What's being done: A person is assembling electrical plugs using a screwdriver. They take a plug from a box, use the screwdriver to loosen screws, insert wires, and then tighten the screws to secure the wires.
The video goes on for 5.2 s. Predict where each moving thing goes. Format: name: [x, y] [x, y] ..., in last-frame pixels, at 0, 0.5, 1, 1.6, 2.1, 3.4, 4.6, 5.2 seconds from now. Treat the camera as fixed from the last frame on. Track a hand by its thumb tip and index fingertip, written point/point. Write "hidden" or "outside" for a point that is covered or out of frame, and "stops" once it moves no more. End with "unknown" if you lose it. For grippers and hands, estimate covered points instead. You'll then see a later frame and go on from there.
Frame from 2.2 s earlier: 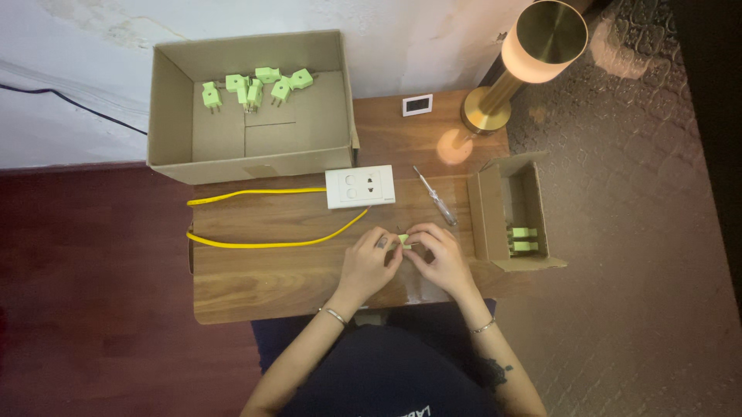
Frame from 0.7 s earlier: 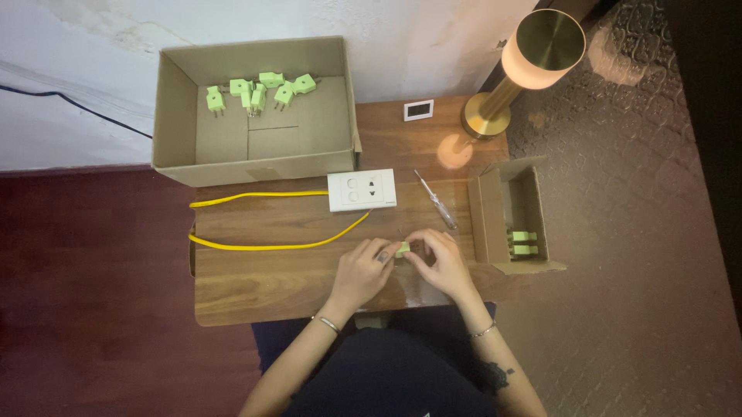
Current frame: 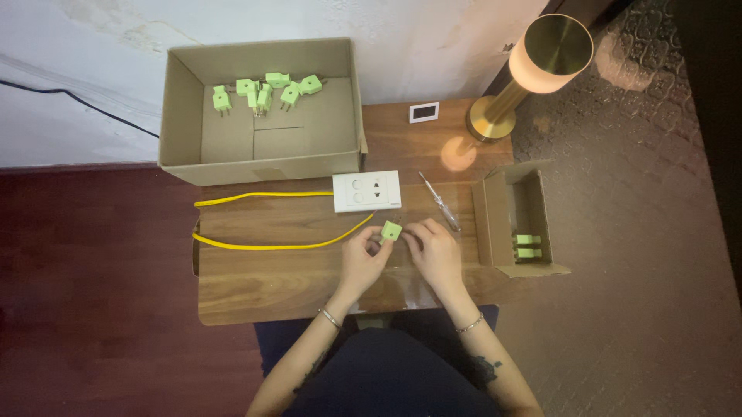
clear-handled screwdriver: [439, 202] [439, 202] [439, 202] [439, 202] [440, 205] [416, 252] stops
right hand: [407, 236]/[405, 231] [410, 236]/[409, 234] [395, 241]/[396, 239] [406, 232]/[408, 228] [441, 223]/[451, 221] [431, 271]/[425, 260] [425, 265]/[425, 247] [428, 265]/[425, 242]

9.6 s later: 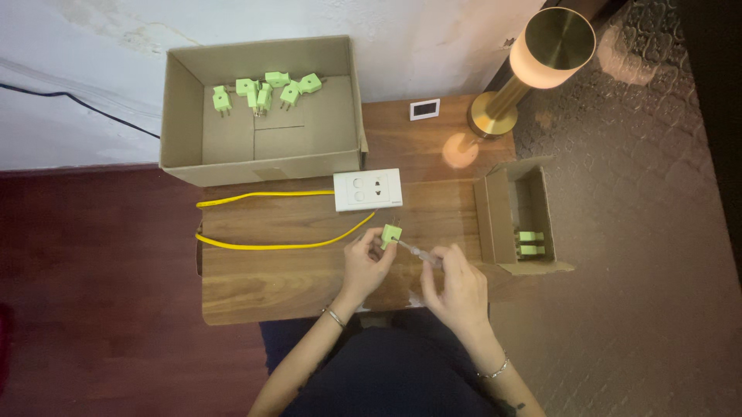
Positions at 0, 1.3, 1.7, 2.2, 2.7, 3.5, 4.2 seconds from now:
right hand: [428, 267]/[430, 257] [422, 265]/[427, 261] [423, 264]/[425, 262] [416, 260]/[429, 264] [422, 264]/[425, 258] [421, 263]/[421, 261] [413, 258]/[420, 258]

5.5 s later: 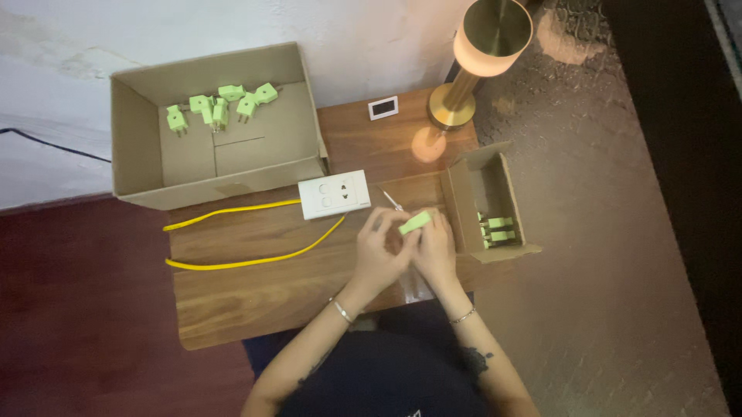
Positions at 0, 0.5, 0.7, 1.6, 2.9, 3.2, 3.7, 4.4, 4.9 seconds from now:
light green plug: [415, 222] [510, 205] hidden hidden [495, 208] stops
light green plug: [220, 112] [220, 112] [220, 112] [220, 112] [220, 112] [241, 128] [280, 159] [347, 211] [372, 239]
left hand: [418, 232]/[409, 220] [491, 214]/[497, 200] [482, 195]/[485, 193] [492, 206]/[496, 205] [294, 91]/[297, 98] [227, 109]/[226, 98] [227, 109]/[228, 101] [361, 221]/[348, 196] [379, 246]/[367, 235]
right hand: [410, 232]/[415, 221] [415, 226]/[430, 212] [422, 227]/[436, 214] [484, 298]/[493, 285] [413, 221]/[414, 215] stops

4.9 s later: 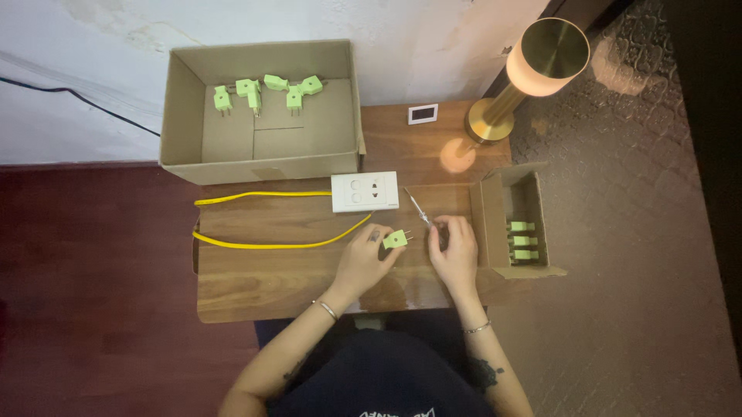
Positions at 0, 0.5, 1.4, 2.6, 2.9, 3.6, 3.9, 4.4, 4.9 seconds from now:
clear-handled screwdriver: [423, 215] [424, 215] [435, 229] [416, 227] [409, 226] [406, 236] [409, 228] stops
right hand: [434, 230]/[436, 222] [433, 230]/[436, 222] [430, 231]/[436, 224] [402, 232]/[411, 223] [397, 231]/[407, 225] [413, 241]/[393, 227] [403, 240]/[396, 217] [397, 231]/[411, 226] [395, 235]/[407, 232]

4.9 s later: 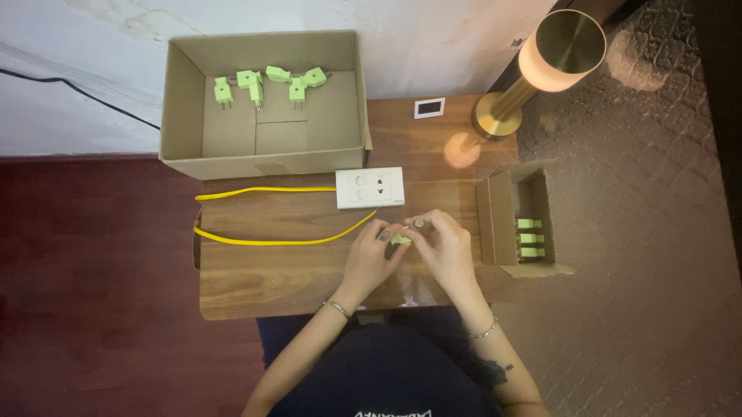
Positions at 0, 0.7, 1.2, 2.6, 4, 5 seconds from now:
right hand: [403, 232]/[414, 229] [413, 232]/[405, 229] [410, 226]/[414, 214] [408, 238]/[401, 212] [415, 232]/[406, 215] [401, 243]/[404, 219]

